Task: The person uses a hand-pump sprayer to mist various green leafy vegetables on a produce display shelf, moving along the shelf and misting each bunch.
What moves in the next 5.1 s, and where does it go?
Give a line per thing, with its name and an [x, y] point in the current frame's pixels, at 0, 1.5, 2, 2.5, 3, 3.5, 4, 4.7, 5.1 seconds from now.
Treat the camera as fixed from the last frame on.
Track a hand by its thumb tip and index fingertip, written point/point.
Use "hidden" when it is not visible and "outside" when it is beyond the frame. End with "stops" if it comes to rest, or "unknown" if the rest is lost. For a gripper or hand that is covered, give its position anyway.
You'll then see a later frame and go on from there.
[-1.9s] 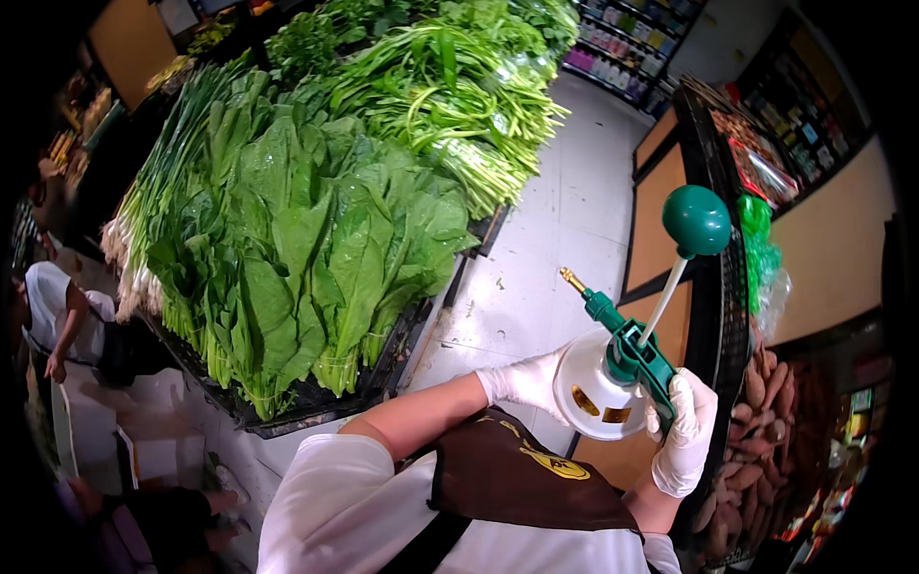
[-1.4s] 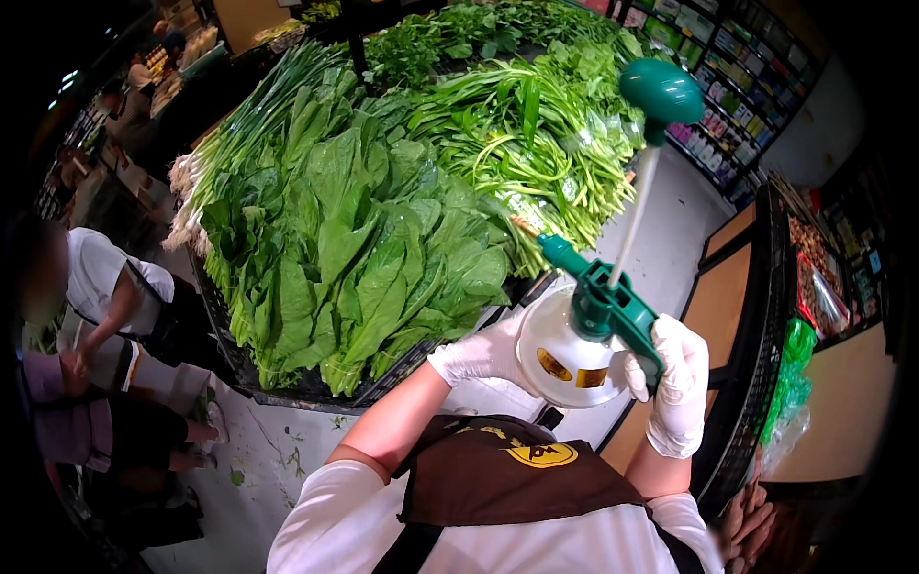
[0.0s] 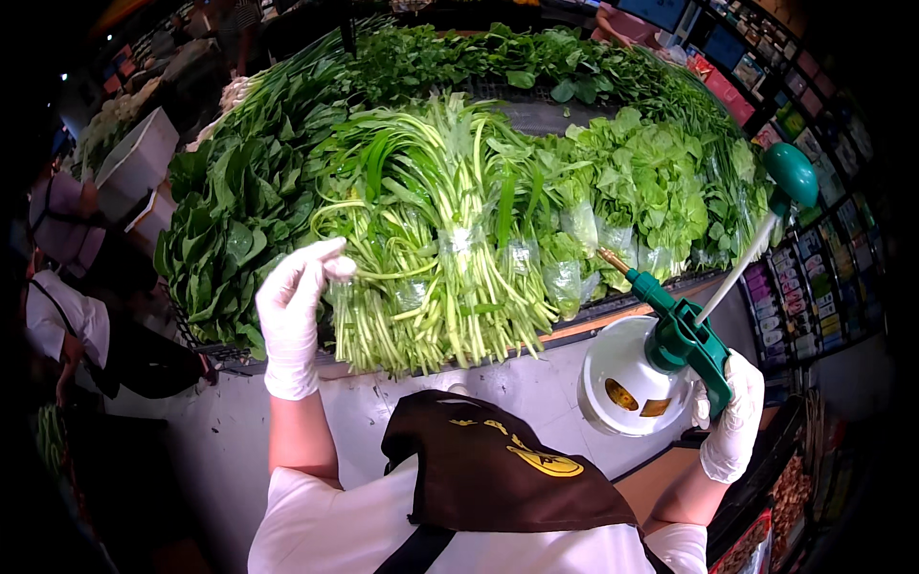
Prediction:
white and green hand-pump sprayer: [643, 369] [703, 239] [707, 260] [717, 297] [711, 378] [679, 413] [695, 383] [737, 260] [719, 192]
left hand: [322, 262]/[333, 241] [456, 102]/[445, 96] [459, 105]/[446, 95] [720, 167]/[737, 147] [765, 345]/[748, 336] [709, 405]/[687, 421] [726, 330]/[718, 316] [467, 71]/[407, 42] [465, 76]/[435, 58]
right hand: [735, 354]/[703, 375] [757, 222]/[737, 239] [772, 248]/[749, 260] [763, 289]/[737, 301] [680, 409]/[663, 403] [653, 450]/[649, 442] [680, 400]/[676, 403] [779, 264]/[766, 269] [795, 180]/[771, 182]

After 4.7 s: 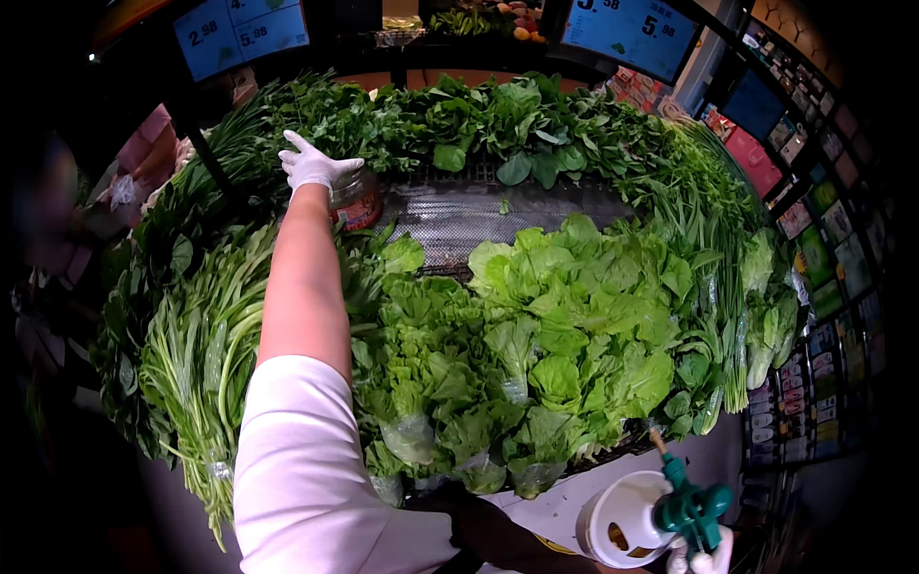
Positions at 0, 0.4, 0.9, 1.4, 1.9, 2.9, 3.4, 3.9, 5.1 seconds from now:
white and green hand-pump sprayer: [646, 517] [671, 405] [653, 410] [636, 555] outside outside outside outside outside
left hand: [358, 161]/[284, 131] [373, 160]/[338, 136] [351, 161]/[313, 157] [703, 558]/[775, 524] outside outside outside outside outside
right hand: [700, 552]/[687, 537] [809, 427]/[769, 413] [788, 439]/[756, 404] outside/[662, 543] outside outside outside outside outside

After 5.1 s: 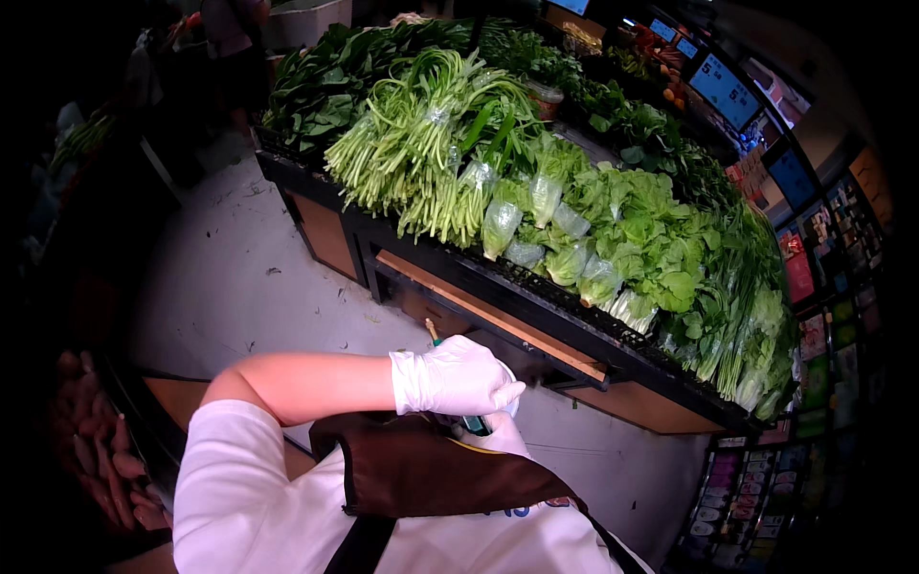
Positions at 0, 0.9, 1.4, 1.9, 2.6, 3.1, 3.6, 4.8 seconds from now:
white and green hand-pump sprayer: [485, 403] [491, 402] [495, 399] [514, 407] [575, 430] [586, 382] [621, 253] [644, 134]
left hand: [521, 390]/[485, 397] [516, 355]/[484, 378] [519, 356]/[485, 382] [545, 368]/[511, 391] [506, 223]/[502, 184] [515, 237]/[514, 187] [384, 258]/[391, 241] [365, 207]/[361, 189]
right hand: [456, 428]/[452, 414] [448, 423]/[453, 417] [449, 425]/[455, 417] [465, 427]/[470, 419] [562, 447]/[562, 442] [609, 389]/[595, 401] [694, 197]/[668, 231] [666, 65]/[678, 104]

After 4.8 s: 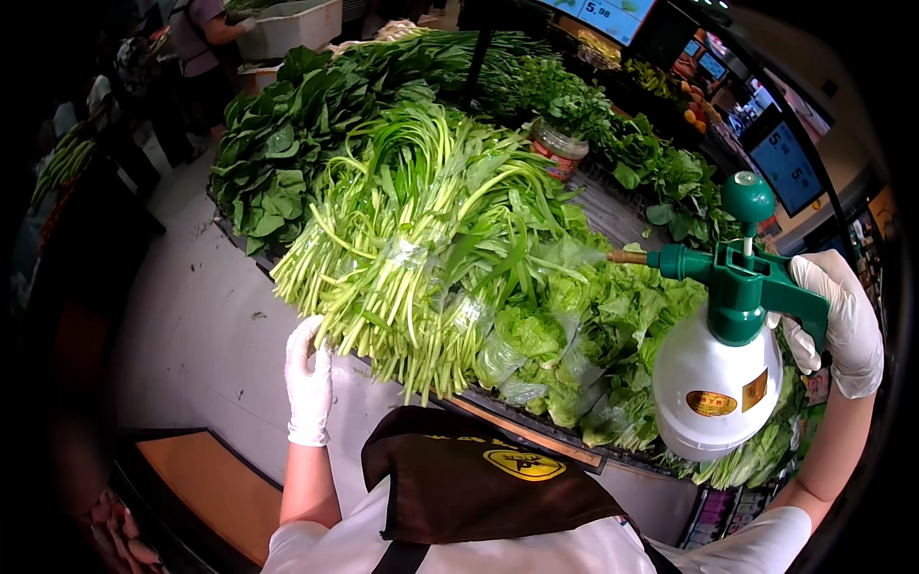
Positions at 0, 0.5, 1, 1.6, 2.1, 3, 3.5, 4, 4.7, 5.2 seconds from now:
white and green hand-pump sprayer: [721, 362] [651, 211] [615, 141] [647, 263] [740, 241] [717, 433] [686, 488] [670, 529] [666, 533] [658, 539]
left hand: [325, 346]/[319, 321] [290, 353]/[280, 332] [293, 349]/[284, 327] [385, 256]/[393, 210] [677, 318]/[630, 279] [647, 487]/[659, 464] [630, 498]/[632, 464] [628, 533]/[625, 512] [625, 539]/[625, 515] [613, 557]/[633, 522]
right hand: [795, 249]/[783, 314] [738, 69]/[725, 72] outside/[663, 35] [721, 82]/[725, 165] [800, 133]/[789, 176] [774, 337]/[749, 390] [786, 463]/[745, 482] [750, 504]/[721, 519] [724, 530]/[704, 536] [709, 538]/[693, 543]

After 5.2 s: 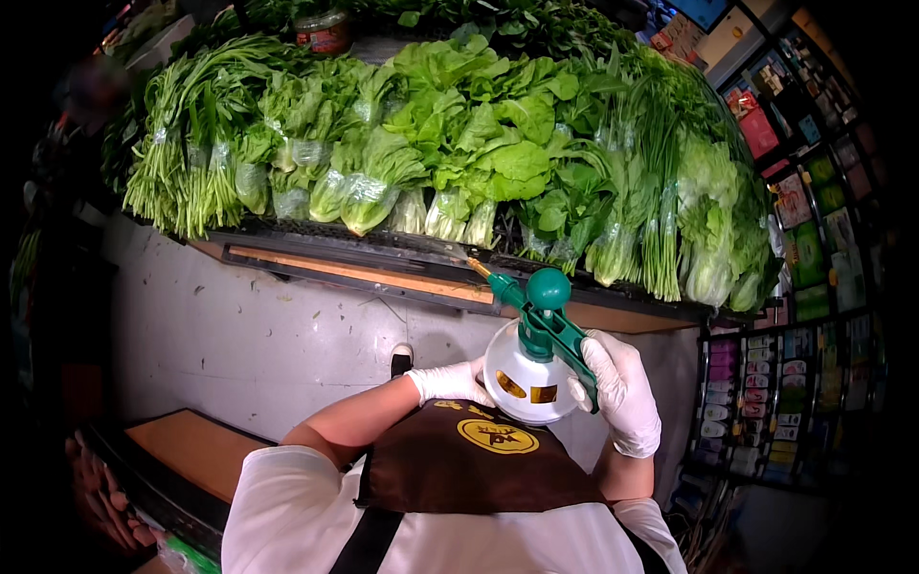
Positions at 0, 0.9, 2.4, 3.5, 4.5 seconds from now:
white and green hand-pump sprayer: [533, 364] [570, 303] [584, 342] [629, 410] [612, 386]
left hand: [500, 408]/[522, 355] [426, 207]/[417, 210] [465, 245]/[439, 189] [564, 434]/[597, 389] [535, 218]/[516, 210]
right hand: [589, 339]/[571, 356] [653, 285]/[615, 307] [672, 319]/[633, 338] [693, 406]/[661, 417] [687, 395]/[646, 401]

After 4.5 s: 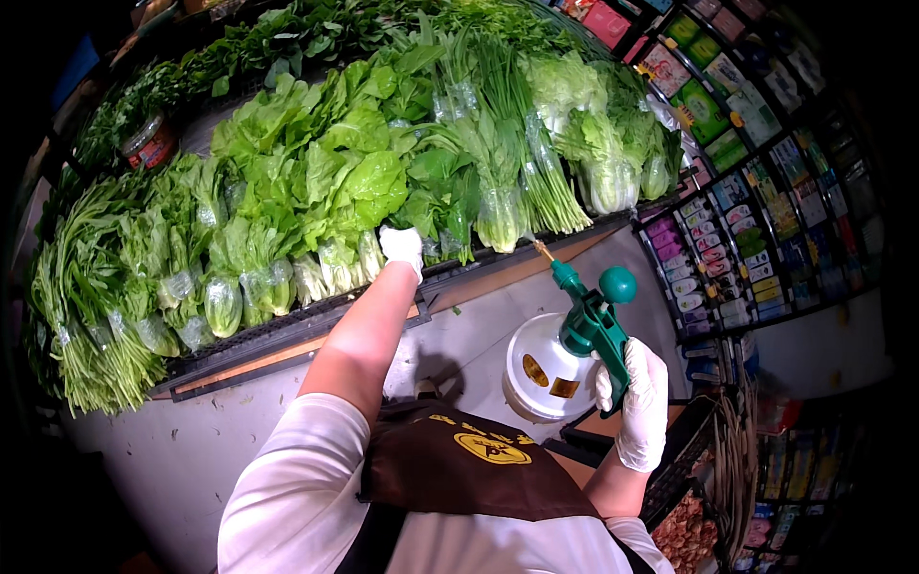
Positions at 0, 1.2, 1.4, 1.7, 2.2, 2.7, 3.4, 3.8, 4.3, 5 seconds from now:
white and green hand-pump sprayer: [557, 362] [556, 344] [551, 336] [564, 340] [576, 343] [512, 339] [346, 357] [513, 361] [588, 341] [643, 290]
left hand: [418, 217]/[397, 218] [422, 218]/[403, 213] [401, 225]/[370, 220] [424, 248]/[393, 231] [426, 247]/[440, 240] [507, 396]/[521, 311] [373, 401]/[338, 317] [492, 408]/[525, 338] [578, 384]/[598, 325] [640, 332]/[646, 281]
right hand: [637, 337]/[599, 357] [637, 312]/[600, 337] [639, 302]/[601, 327] [644, 313]/[610, 335] [650, 315]/[617, 339] [569, 290]/[544, 317] [335, 339]/[355, 359] [559, 361]/[535, 362] [635, 319]/[619, 337] [667, 265]/[656, 278]

